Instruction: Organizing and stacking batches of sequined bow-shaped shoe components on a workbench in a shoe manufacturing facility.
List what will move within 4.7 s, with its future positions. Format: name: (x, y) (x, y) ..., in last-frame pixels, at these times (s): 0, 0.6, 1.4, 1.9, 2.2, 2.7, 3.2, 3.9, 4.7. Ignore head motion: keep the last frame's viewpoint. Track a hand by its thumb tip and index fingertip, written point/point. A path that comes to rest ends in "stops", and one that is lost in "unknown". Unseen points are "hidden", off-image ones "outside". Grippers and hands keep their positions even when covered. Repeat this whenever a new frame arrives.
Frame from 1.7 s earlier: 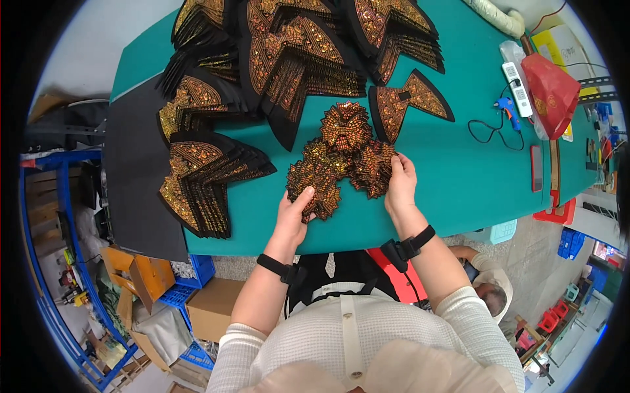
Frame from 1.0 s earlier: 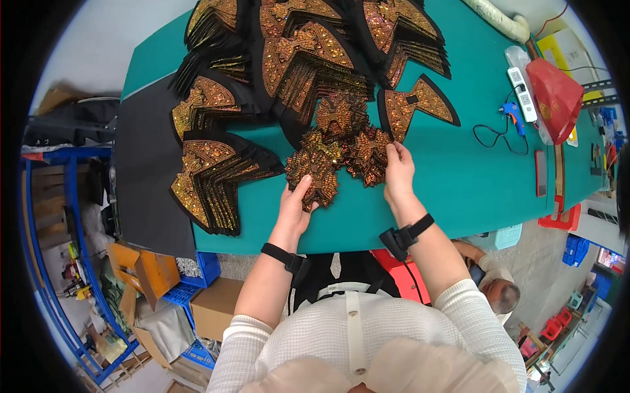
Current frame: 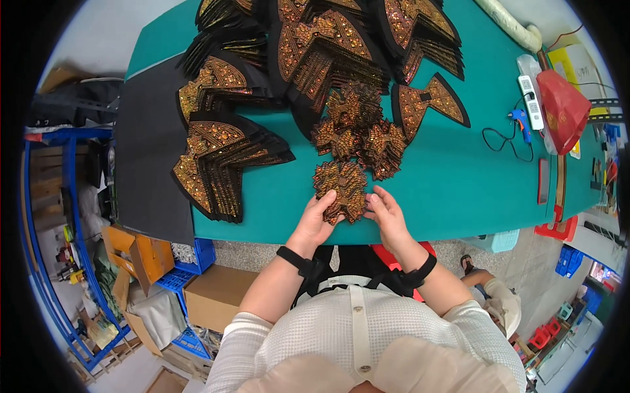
stack of small copper sequined appliqués: (341, 191) (351, 184) (356, 179) (358, 181) stops
tall stack of small sequined appliqués: (353, 105) (353, 105) (353, 105) (353, 105) (356, 101) (350, 96) (354, 109) (366, 124) hidden
left hand: (333, 190)/(337, 181) (340, 179)/(321, 171) (347, 206)/(334, 161) (349, 176)/(332, 137) (349, 179)/(338, 143) (348, 174)/(339, 141) (330, 207)/(328, 179) (311, 280)/(315, 277) (406, 333)/(410, 326)
right hand: (372, 197)/(373, 188) (359, 189)/(365, 179) (361, 209)/(378, 181) (376, 204)/(385, 180) (348, 130)/(343, 108) (354, 128)/(351, 104) (349, 135)/(353, 110) (365, 339)/(363, 339) (381, 370)/(378, 369)

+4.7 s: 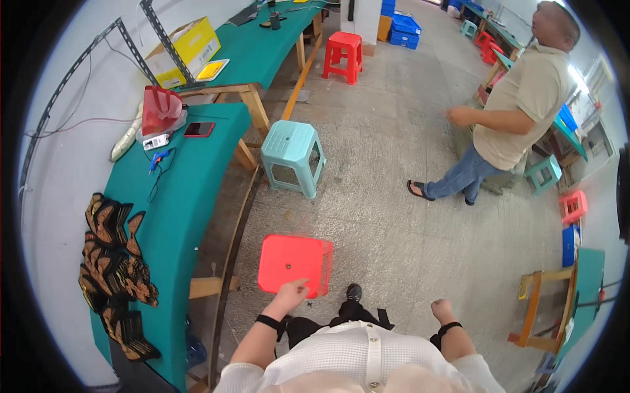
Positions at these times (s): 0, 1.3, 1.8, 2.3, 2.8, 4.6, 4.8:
left hand: (305, 289)/(305, 281) (316, 174)/(310, 174) (334, 144)/(329, 147) (312, 139)/(307, 144) (304, 148)/(301, 153) (328, 189)/(324, 195) (307, 155)/(305, 162)
right hand: (430, 305)/(430, 306) (400, 159)/(401, 163) (401, 124)/(404, 127) (376, 114)/(379, 117) (362, 107)/(365, 110) (312, 66)/(314, 68) (304, 37)/(305, 40)

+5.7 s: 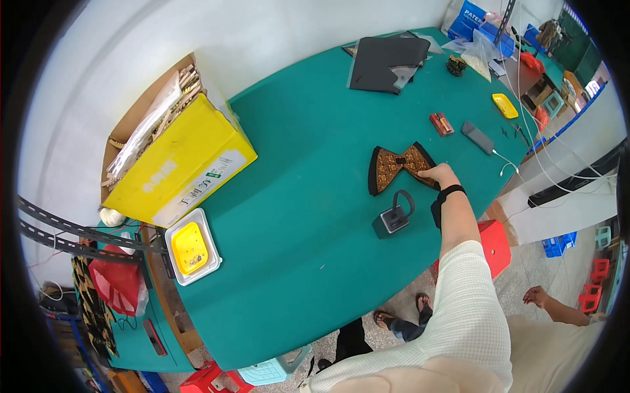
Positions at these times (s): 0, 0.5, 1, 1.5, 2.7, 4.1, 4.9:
stack of gold sequined bows: (401, 161) (408, 131) outside outside hidden outside (123, 358)
left hand: (268, 376)/(267, 374) (276, 391)/(277, 389) outside outside outside outside (129, 373)/(130, 369)
right hand: (420, 176)/(434, 174) (429, 135)/(432, 131) outside/(249, 392) outside outside outside (119, 342)/(123, 335)

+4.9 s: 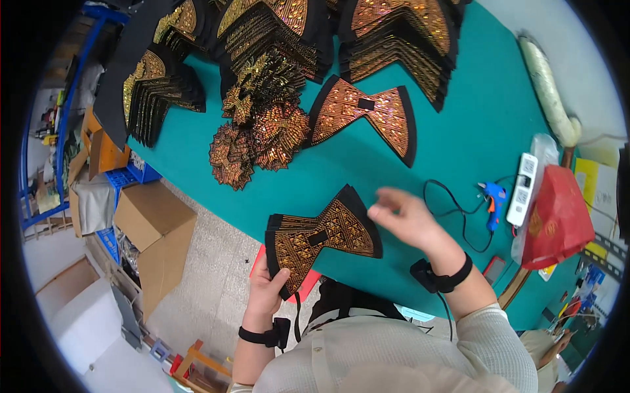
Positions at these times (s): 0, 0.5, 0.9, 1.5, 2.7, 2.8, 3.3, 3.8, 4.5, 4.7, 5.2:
thin stack of copper sequined bows: (366, 104) (365, 109) (367, 109) (392, 114) hidden hidden hidden hidden hidden hidden hidden
stack of gold sequined bows: (317, 239) (316, 235) (318, 234) (355, 239) (376, 118) (378, 115) (394, 118) stops
left hand: (288, 271)/(283, 250) (288, 265)/(283, 248) (288, 265)/(282, 249) (303, 268)/(307, 240) (305, 243)/(283, 211) (301, 249)/(283, 221) (306, 292)/(297, 270) (284, 306)/(285, 293) (274, 328)/(272, 321) (277, 342)/(275, 336) (265, 351)/(264, 345)
right hand: (375, 210)/(384, 190) (391, 135)/(428, 115) (391, 135)/(414, 128) (425, 189)/(409, 150) (409, 133)/(423, 117) (402, 135)/(423, 121) (360, 218)/(373, 192) (368, 301)/(381, 290) (401, 311)/(413, 300) (388, 310)/(395, 299) (360, 318)/(367, 312)

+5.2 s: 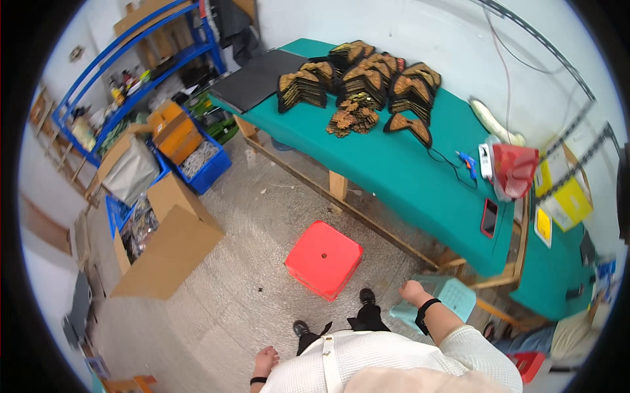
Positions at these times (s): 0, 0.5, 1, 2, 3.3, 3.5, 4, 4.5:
left hand: (274, 351)/(273, 348) (229, 342)/(233, 348) (281, 331)/(278, 336) (385, 380)/(382, 374) (200, 290)/(202, 288) (191, 268)/(192, 268) (182, 184)/(185, 184) (213, 115)/(215, 119)
right hand: (398, 292)/(402, 292) (375, 343)/(380, 343) outside outside (333, 297)/(340, 299) (306, 251)/(312, 253) (264, 178)/(270, 183) (268, 138)/(270, 144)

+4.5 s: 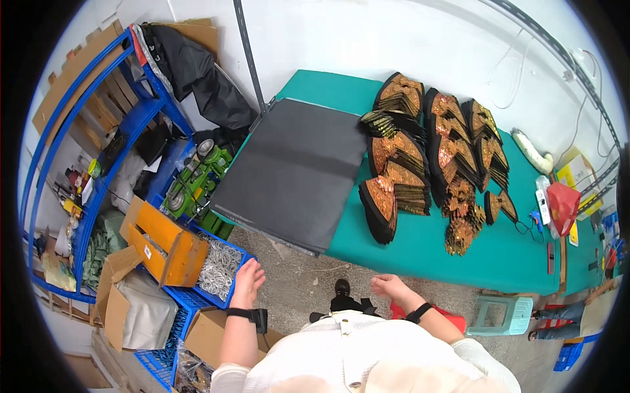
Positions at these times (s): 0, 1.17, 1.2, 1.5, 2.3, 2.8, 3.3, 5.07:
left hand: (254, 263)/(253, 261) (183, 121)/(185, 122) (209, 115)/(210, 115) (336, 118)/(332, 124) (369, 129)/(366, 128) (362, 113)/(363, 131) (375, 128)/(372, 127) (384, 126)/(381, 138)
right hand: (372, 281)/(370, 281) (480, 170)/(483, 171) (471, 161)/(474, 162) (416, 120)/(422, 115) (407, 139)/(409, 130) (406, 135)/(416, 137) (406, 130)/(419, 132) (400, 142)/(398, 117)

